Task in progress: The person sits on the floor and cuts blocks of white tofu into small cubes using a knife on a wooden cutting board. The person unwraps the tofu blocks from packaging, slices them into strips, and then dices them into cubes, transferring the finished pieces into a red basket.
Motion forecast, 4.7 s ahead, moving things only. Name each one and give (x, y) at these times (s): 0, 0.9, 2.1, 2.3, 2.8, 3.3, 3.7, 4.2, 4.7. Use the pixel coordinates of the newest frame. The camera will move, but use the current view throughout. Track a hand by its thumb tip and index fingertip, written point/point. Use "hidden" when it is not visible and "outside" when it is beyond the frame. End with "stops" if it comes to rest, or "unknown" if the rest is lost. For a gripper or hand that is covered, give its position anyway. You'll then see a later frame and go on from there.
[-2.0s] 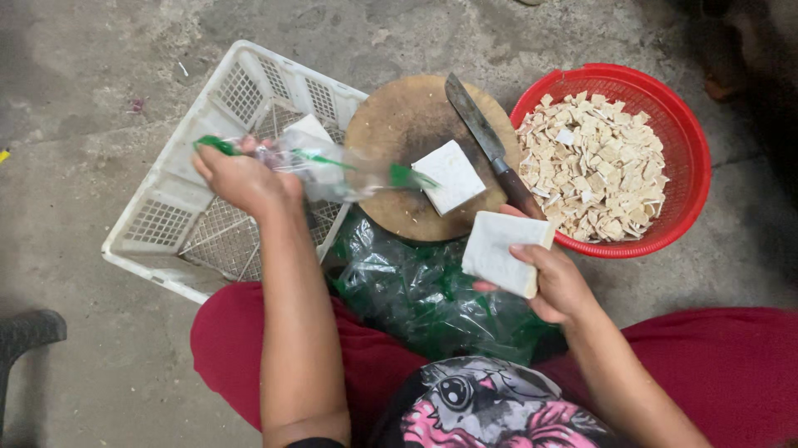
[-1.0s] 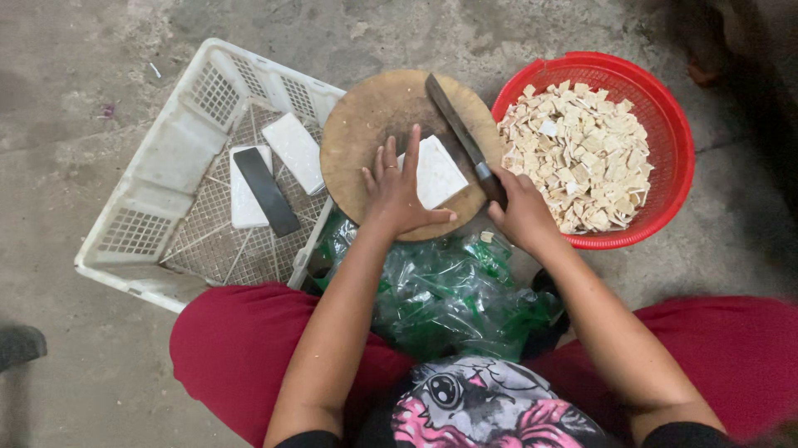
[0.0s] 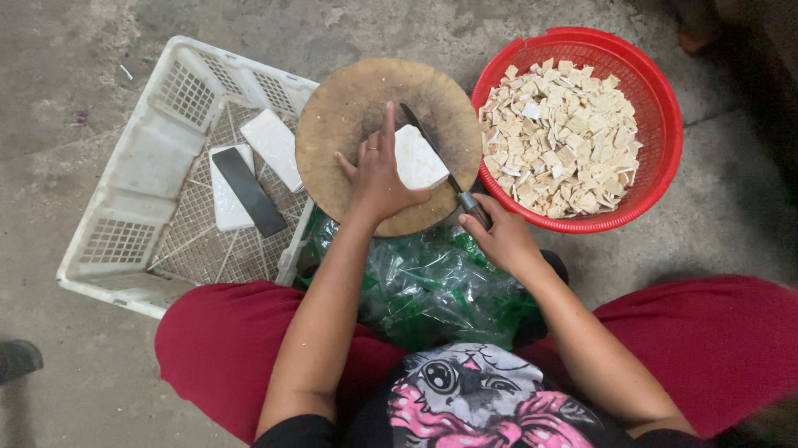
knife with wooden handle: (449, 175) (447, 176) (443, 193) (437, 193) (439, 200) (429, 189) (515, 285) (432, 212) (429, 212)
white tofu block: (418, 159) (417, 159) (406, 157) stops
left hand: (428, 196)/(385, 104) (424, 203)/(393, 109) (403, 187)/(391, 147) (403, 186)/(395, 150) (408, 192)/(396, 152) (410, 195)/(400, 157) (408, 190)/(387, 142) (397, 191)/(376, 147) (398, 194)/(381, 154)
right hand: (463, 218)/(471, 197) (459, 215)/(472, 195) (460, 241)/(477, 217) (459, 241)/(476, 218) (464, 248)/(488, 231) (454, 231)/(472, 218) (543, 328)/(562, 311) (455, 253)/(475, 237) (458, 259)/(478, 243)

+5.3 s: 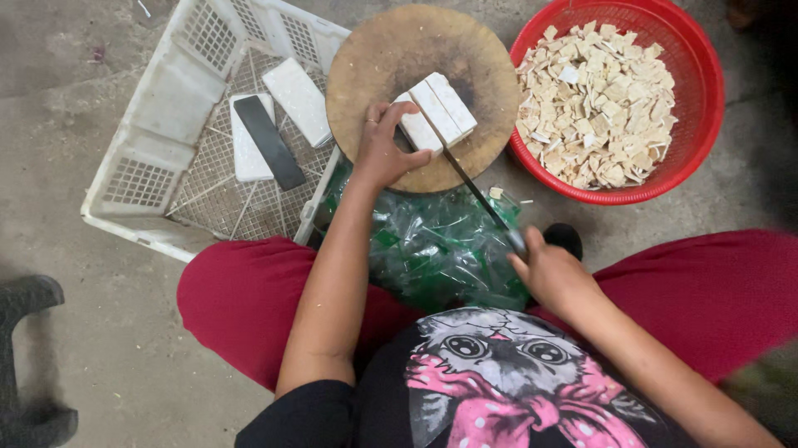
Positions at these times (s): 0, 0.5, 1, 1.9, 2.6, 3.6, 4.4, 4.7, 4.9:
knife with wooden handle: (490, 210) (624, 259) (616, 246) (487, 138) (458, 149) (477, 163) (461, 147) (458, 136) (474, 136)
white tofu block: (435, 115) (445, 123) (444, 129) (423, 112) stops
left hand: (427, 154)/(413, 110) (404, 161)/(457, 80) (416, 162)/(449, 100) (437, 154)/(400, 90) (444, 155)/(398, 87) (436, 143)/(427, 98) stops
right hand: (509, 257)/(528, 242) (628, 309)/(620, 306) (610, 304)/(611, 287) (485, 193)/(505, 174) (479, 202)/(490, 175) (492, 212)/(510, 202) (477, 194)/(499, 188) (477, 179)/(494, 169) (485, 176)/(505, 175)

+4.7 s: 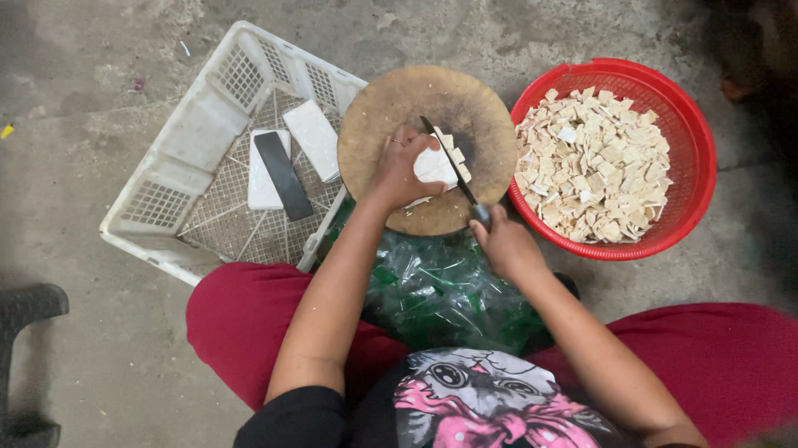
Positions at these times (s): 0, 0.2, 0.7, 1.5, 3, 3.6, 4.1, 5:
knife with wooden handle: (461, 182) (476, 183) (471, 196) (470, 187) (466, 195) (467, 175) (472, 197) (476, 201)
right hand: (477, 224)/(494, 214) (485, 221)/(505, 221) (481, 241)/(505, 238) (481, 231)/(504, 230) (477, 237)/(504, 230) (477, 209)/(498, 202) (485, 240)/(510, 235) (490, 248)/(517, 243)

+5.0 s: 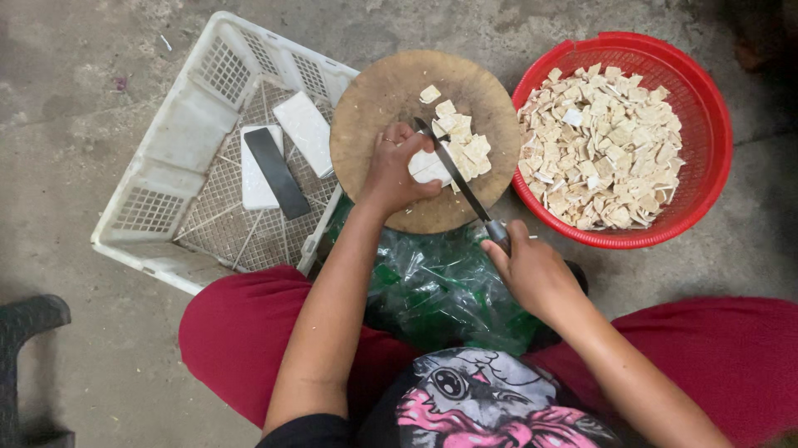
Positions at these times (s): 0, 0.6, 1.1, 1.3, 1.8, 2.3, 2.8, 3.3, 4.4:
knife with wooden handle: (471, 198) (463, 172) (463, 194) (456, 187) (467, 200) (453, 181) (457, 194) (462, 162) (456, 185)
right hand: (487, 247)/(515, 240) (474, 209)/(496, 203) (476, 237)/(503, 231) (465, 225)/(488, 221) (483, 248)/(509, 241) (467, 217)/(487, 214) (472, 231)/(502, 236) (473, 198)/(498, 192) (476, 228)/(499, 223)

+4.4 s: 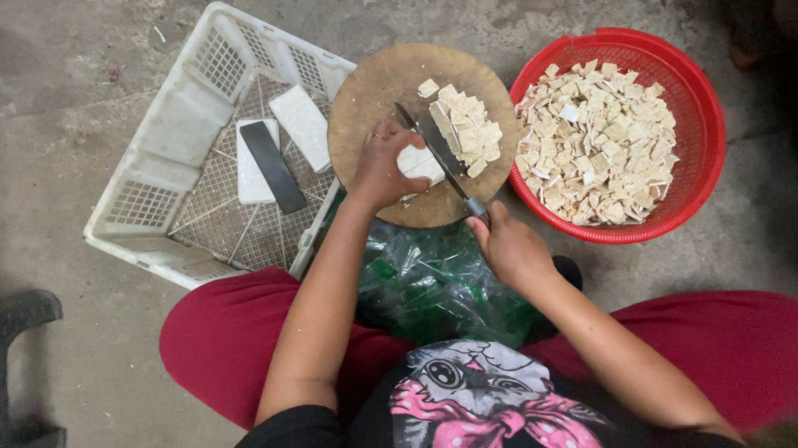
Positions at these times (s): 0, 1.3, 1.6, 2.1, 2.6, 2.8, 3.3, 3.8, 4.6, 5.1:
knife with wooden handle: (451, 180) (468, 196) (460, 193) (456, 168) (464, 193) (449, 185) (450, 165) (461, 194) (455, 183) (445, 182)
right hand: (472, 222)/(495, 217) (496, 244)/(519, 242) (481, 238)/(506, 234) (478, 203)/(495, 203) (486, 239)/(512, 235) (472, 231)/(495, 224) (473, 201)/(489, 201) (481, 237)/(505, 232) (478, 217)/(496, 215) (467, 224)/(490, 219)

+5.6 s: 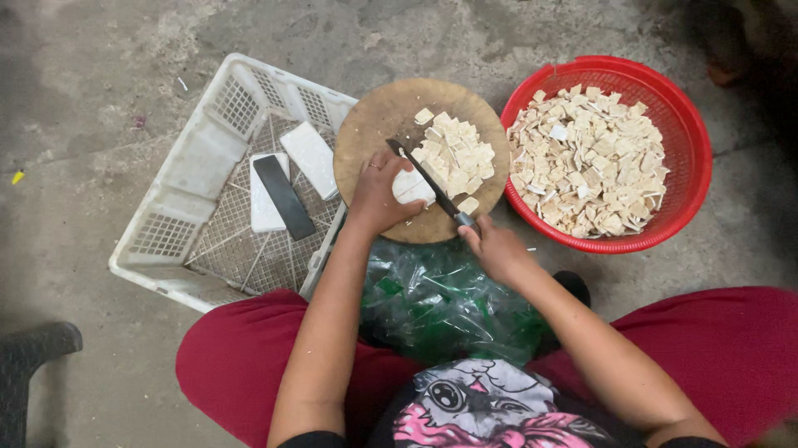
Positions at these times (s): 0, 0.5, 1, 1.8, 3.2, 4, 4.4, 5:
knife with wooden handle: (440, 197) (457, 213) (453, 215) (459, 217) (447, 207) (441, 196) (445, 206) (453, 220)
right hand: (461, 227)/(479, 224) (486, 259)/(511, 255) (474, 256)/(497, 247) (492, 266)/(516, 260) (470, 250)/(495, 243) (464, 227)/(479, 227) (467, 244)/(488, 239) (474, 259)/(497, 253)

